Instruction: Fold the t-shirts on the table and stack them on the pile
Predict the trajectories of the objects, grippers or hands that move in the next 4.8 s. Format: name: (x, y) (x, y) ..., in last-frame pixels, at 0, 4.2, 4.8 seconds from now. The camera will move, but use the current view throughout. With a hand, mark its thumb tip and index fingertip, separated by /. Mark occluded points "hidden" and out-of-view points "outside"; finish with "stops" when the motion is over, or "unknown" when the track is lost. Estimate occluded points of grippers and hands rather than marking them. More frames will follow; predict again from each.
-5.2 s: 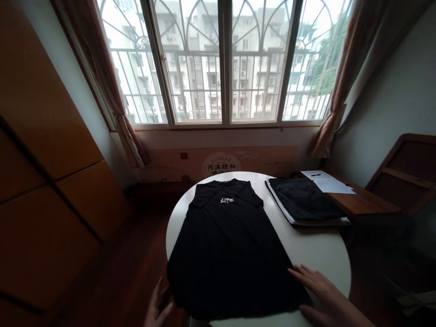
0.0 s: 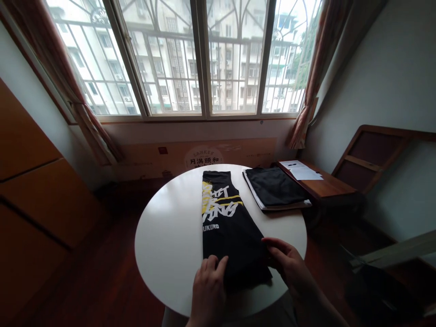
black sleeveless printed t-shirt: (227, 225) (226, 234) (222, 234)
right hand: (267, 244)/(262, 240) (204, 176)/(205, 173) (225, 200)/(216, 190)

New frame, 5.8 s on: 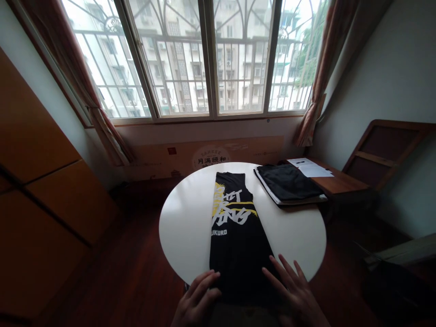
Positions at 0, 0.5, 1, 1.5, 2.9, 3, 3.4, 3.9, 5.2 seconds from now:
black sleeveless printed t-shirt: (235, 232) (235, 232) (237, 238) (243, 234) (236, 216) (237, 216) (237, 214) (235, 213) (269, 202)
left hand: (211, 298)/(221, 297) (215, 281)/(222, 282) unknown
right hand: (280, 298)/(264, 271) (273, 290)/(266, 270) (292, 312)/(283, 298) (283, 232)/(278, 227) (261, 231)/(259, 219) (262, 231)/(257, 222) (263, 243)/(252, 228) (263, 239)/(251, 232) (302, 193)/(294, 195)

